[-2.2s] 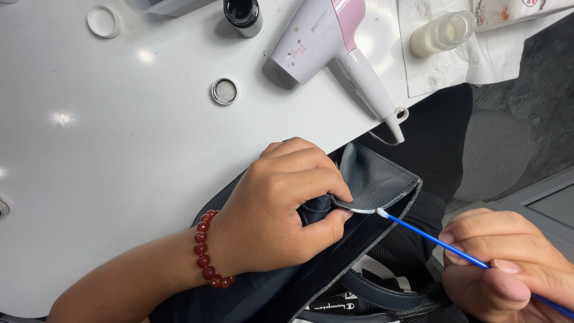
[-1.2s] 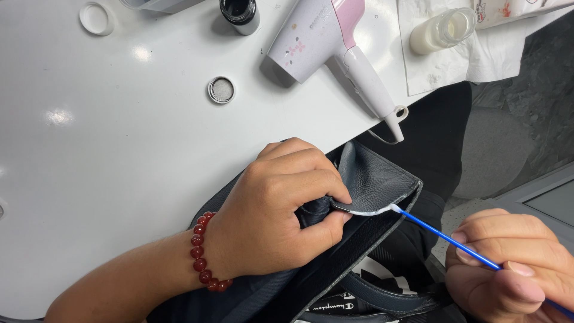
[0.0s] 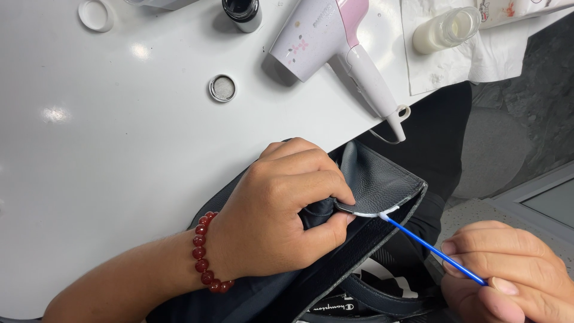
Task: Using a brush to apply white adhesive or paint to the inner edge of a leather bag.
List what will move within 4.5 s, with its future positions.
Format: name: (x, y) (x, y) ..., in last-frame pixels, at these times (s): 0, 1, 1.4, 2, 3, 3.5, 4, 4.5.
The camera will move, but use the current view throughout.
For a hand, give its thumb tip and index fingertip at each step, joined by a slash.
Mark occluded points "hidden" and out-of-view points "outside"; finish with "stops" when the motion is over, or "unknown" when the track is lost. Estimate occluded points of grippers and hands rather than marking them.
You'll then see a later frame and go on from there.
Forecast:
blue-handled paintbrush: (470, 275) (478, 275) (461, 281) (464, 282) (486, 286) (463, 274) (461, 271) (452, 271)
dark leather bag: (329, 264) (331, 263) (331, 264) (332, 264) (336, 262) (362, 219) (365, 217) (367, 218)
left hand: (340, 218)/(341, 212) (342, 219)/(342, 208) (342, 218)/(342, 211) (342, 218)/(342, 211) (345, 216)/(344, 207) (347, 205)/(346, 198) (346, 204)/(351, 192) (352, 204)/(356, 194)
right hand: (499, 289)/(490, 273) (503, 307)/(499, 282) (436, 272)/(465, 277) (450, 285)/(479, 293) (491, 302)/(512, 296) (461, 268)/(474, 268) (454, 268)/(465, 265) (448, 266)/(463, 266)

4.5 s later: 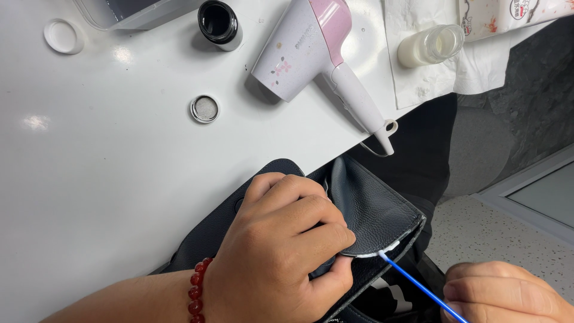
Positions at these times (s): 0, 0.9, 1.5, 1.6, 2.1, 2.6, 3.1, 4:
blue-handled paintbrush: (444, 306) (458, 302) (464, 301) (464, 302) (469, 305) (480, 298) (480, 296) (468, 304)
right hand: (439, 301)/(454, 301) (445, 292)/(460, 294) (452, 288)/(464, 292) (453, 274)/(466, 288) (460, 292)/(474, 290) (470, 270)/(493, 293) (478, 299)/(488, 298) (460, 283)/(469, 291)

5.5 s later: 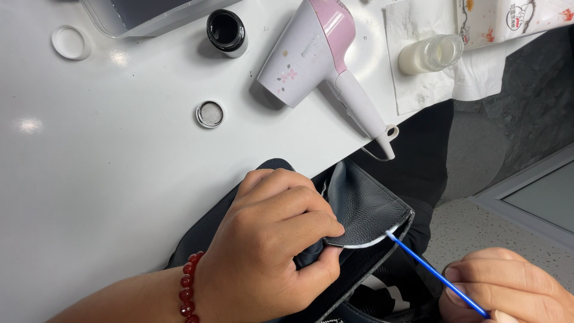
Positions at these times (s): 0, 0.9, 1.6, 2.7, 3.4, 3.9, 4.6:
blue-handled paintbrush: (465, 297) (449, 304) (467, 298) stops
right hand: (453, 276)/(465, 287) (434, 286)/(455, 293) (445, 274)/(457, 286) (472, 302)/(469, 288) (461, 288)/(481, 297) (481, 309)/(476, 296) (466, 300)/(477, 298)

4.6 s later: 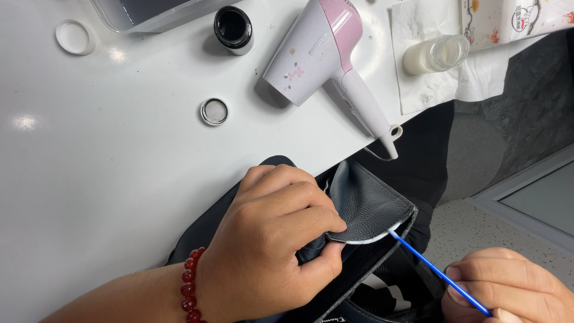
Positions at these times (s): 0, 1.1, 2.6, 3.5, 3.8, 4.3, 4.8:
blue-handled paintbrush: (467, 296) (478, 292) (475, 292) (487, 292) (481, 289) (489, 290) (532, 255)
dark leather bag: (348, 264) (343, 264) (341, 263) (339, 264) (336, 262) (335, 263) (326, 268)
left hand: (335, 243)/(336, 233) (334, 243)/(330, 229) (331, 241)/(327, 229) (329, 240)/(324, 227) (324, 237)/(320, 225) (324, 238)/(318, 226) (319, 236)/(316, 226)
right hand: (464, 299)/(475, 298) (458, 289)/(471, 282) (450, 255)/(472, 289) (466, 287)/(472, 284) (503, 319)/(495, 289) (482, 285)/(490, 281) outside/(552, 261)

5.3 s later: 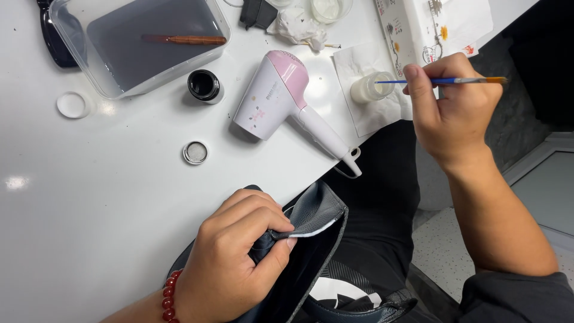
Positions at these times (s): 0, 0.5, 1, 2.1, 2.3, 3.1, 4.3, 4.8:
blue-handled paintbrush: (441, 81) (511, 61) (497, 94) (489, 107) (492, 189) (400, 282) (401, 286) (404, 284)
dark leather bag: (294, 269) (295, 269) (296, 267) (292, 275) (291, 293) (270, 296) (272, 290) (272, 290)
left hand: (284, 240)/(285, 232) (285, 240)/(286, 232) (287, 235)/(286, 230) (295, 240)/(289, 233) (314, 245)/(306, 239) (272, 254)/(265, 248) (270, 256)/(260, 251) (270, 257)/(261, 252)
right hand: (415, 63)/(424, 78) (484, 42)/(482, 69) (489, 64)/(481, 87) (531, 91)/(515, 118) (536, 184)/(507, 195) (414, 296)/(425, 278) (418, 310)/(415, 283) (419, 308)/(416, 281)

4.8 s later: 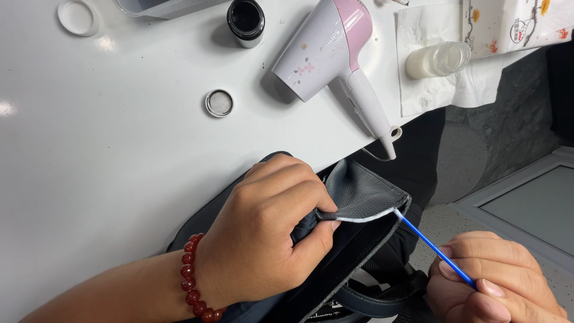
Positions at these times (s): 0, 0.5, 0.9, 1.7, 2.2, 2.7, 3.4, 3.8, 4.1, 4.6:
blue-handled paintbrush: (466, 278) (488, 272) (473, 273) (481, 277) (480, 275) (476, 277) (482, 281) (475, 278) stops
right hand: (488, 305)/(478, 276) (529, 313)/(500, 276) (509, 298)/(487, 271) (501, 302)/(495, 274) (506, 307)/(493, 275) (494, 308)/(487, 277) (492, 302)/(489, 279) (488, 306)/(488, 281) (485, 301)/(485, 280) (494, 301)/(496, 281)

